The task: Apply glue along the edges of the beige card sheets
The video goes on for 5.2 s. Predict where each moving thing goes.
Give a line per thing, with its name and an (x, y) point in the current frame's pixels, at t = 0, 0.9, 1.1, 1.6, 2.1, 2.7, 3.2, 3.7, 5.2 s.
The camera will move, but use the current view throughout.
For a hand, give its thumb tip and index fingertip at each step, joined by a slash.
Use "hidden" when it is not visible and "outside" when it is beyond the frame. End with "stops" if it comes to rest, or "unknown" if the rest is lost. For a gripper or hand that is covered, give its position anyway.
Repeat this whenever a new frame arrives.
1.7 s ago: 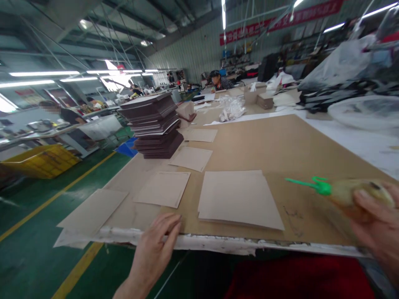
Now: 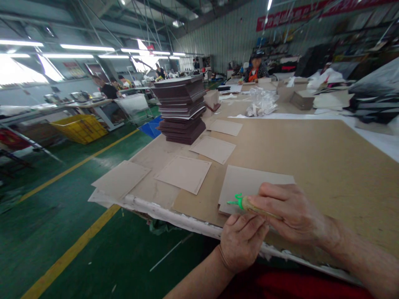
amber glue bottle with green nozzle: (257, 206) (270, 218) (270, 212) (274, 210) (274, 206) (266, 205) (264, 200) (261, 179) (264, 163)
left hand: (264, 231)/(269, 227) (249, 202)/(272, 211) (250, 200)/(265, 204) (261, 202)/(266, 199) (255, 208)/(267, 210) (264, 233)/(262, 217) (258, 225)/(261, 216) (258, 226)/(260, 216) (255, 222)/(260, 215)
right hand: (261, 211)/(249, 211) (272, 220)/(258, 214) (274, 233)/(265, 199) (269, 221)/(266, 196) (266, 207)/(264, 200) (263, 206)/(256, 199) (259, 201)/(254, 198) (258, 183)/(257, 179) (262, 166)/(261, 162)

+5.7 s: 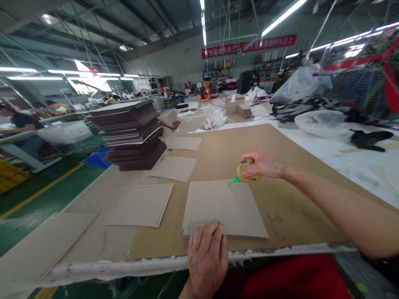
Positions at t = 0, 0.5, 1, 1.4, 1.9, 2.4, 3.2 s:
amber glue bottle with green nozzle: (247, 171) (252, 170) (258, 171) (257, 173) (278, 180) (297, 205) (317, 225)
right hand: (244, 174)/(243, 171) (247, 172)/(246, 168) (254, 174)/(254, 170) (254, 176)/(253, 171) (274, 183)/(274, 180) (292, 209)/(291, 204) (313, 233)/(306, 226)

